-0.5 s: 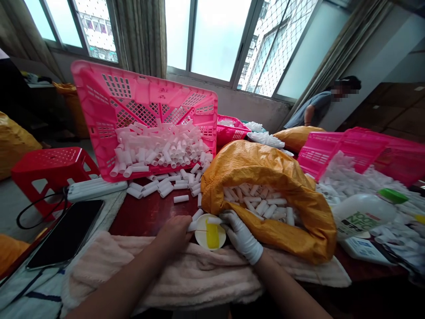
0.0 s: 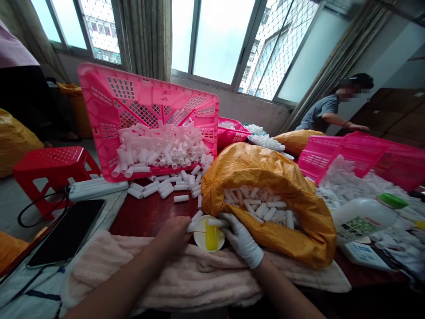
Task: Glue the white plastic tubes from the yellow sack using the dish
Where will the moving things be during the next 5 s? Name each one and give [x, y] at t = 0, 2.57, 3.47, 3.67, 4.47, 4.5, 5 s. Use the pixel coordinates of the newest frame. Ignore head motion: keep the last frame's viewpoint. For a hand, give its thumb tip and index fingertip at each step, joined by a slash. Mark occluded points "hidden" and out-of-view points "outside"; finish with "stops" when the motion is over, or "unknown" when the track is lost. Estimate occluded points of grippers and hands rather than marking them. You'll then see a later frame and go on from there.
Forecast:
white plastic sleeve: hidden [189, 226] [190, 227] [190, 226] [193, 223] [193, 222] [198, 232]
left hand: [189, 231]/[189, 231] [194, 229]/[188, 233] [194, 229]/[188, 231] [194, 229]/[188, 231] [194, 226]/[194, 218] [194, 226]/[195, 218] [205, 241]/[199, 239]

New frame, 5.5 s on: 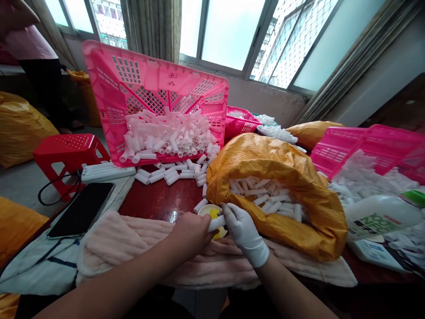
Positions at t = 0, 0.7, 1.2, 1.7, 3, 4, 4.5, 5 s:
white plastic sleeve: [213, 225] [235, 262] hidden hidden hidden hidden hidden hidden
white plastic tube: [222, 220] [255, 263] hidden hidden hidden hidden hidden hidden
white plastic sleeve: [201, 206] [201, 206] [201, 206] [198, 197] [194, 211] [218, 227] [275, 241] hidden
white plastic tube: hidden hidden hidden hidden [217, 226] [227, 223] [294, 249] hidden
left hand: [214, 230]/[206, 228] [226, 251]/[225, 250] [201, 199]/[198, 200] [197, 202]/[194, 202] [195, 216]/[190, 215] [214, 231]/[207, 230] [213, 204]/[216, 205] unknown
right hand: [224, 205]/[222, 217] [279, 263]/[274, 256] unknown

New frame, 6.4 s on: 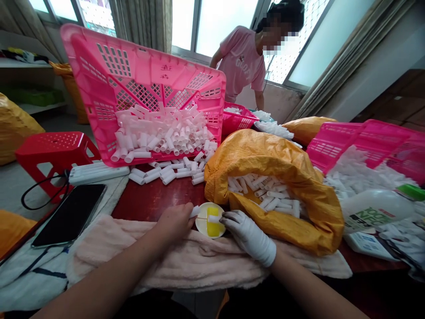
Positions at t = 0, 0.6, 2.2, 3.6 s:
white plastic tube: [216, 219] [212, 232] hidden hidden
white plastic sleeve: hidden hidden [192, 187] [194, 213]
left hand: [195, 216]/[190, 216] [195, 217]/[190, 216] [192, 195]/[190, 194] [195, 218]/[191, 217]
right hand: [226, 224]/[217, 217] [221, 244]/[214, 244] [334, 260]/[327, 251] [227, 225]/[219, 217]

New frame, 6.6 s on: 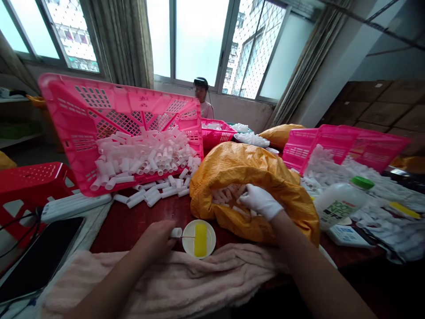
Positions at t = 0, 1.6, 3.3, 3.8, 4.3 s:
white plastic tube: [242, 198] [197, 250] hidden hidden hidden
white plastic sleeve: [122, 198] [122, 198] [124, 198] [177, 229] [179, 233]
left hand: [174, 236]/[173, 238] [178, 235]/[175, 237] [128, 203]/[130, 195] [180, 233]/[176, 234] [183, 236]/[178, 238]
right hand: [237, 197]/[241, 196] [207, 262]/[198, 265] [296, 246]/[290, 239] [232, 202]/[235, 200] unknown

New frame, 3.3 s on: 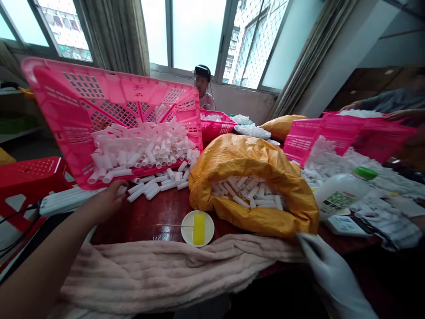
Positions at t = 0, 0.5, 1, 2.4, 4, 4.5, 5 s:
white plastic sleeve: [122, 190] [175, 220] [178, 224] [182, 227] hidden hidden hidden
white plastic tube: hidden [235, 193] hidden [192, 223] hidden hidden hidden
white plastic sleeve: hidden hidden hidden hidden [173, 211] [179, 221] [181, 222]
white plastic tube: hidden hidden hidden hidden hidden [209, 212] [200, 224]
left hand: [126, 194]/[128, 187] [179, 223]/[175, 225] [182, 227]/[177, 228] [192, 233]/[188, 229] [171, 215]/[174, 213] [179, 225]/[177, 226] [180, 226]/[178, 227]
right hand: [294, 236]/[289, 229] [231, 194]/[234, 191] unknown

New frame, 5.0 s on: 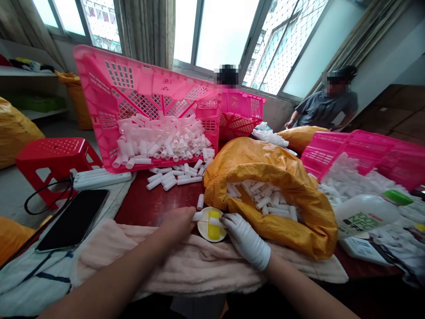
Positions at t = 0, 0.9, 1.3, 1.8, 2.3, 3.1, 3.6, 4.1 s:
white plastic sleeve: [197, 216] [202, 219] [213, 232] [308, 262] hidden hidden hidden hidden
white plastic tube: [216, 222] [220, 218] [221, 228] [330, 273] hidden hidden hidden hidden
white plastic sleeve: [201, 202] [201, 202] [201, 202] [201, 202] [199, 206] [197, 213] stops
white plastic tube: hidden hidden hidden hidden hidden [216, 213] [217, 226] [215, 234]
left hand: [196, 220]/[194, 220] [202, 224]/[199, 224] [209, 235]/[204, 234] [203, 203]/[211, 203] unknown
right hand: [228, 227]/[219, 220] [234, 217]/[233, 210] [221, 214]/[221, 227] [315, 261]/[314, 252] [311, 239]/[303, 231] [223, 216]/[216, 211] [226, 228]/[217, 222] [225, 240]/[217, 235]

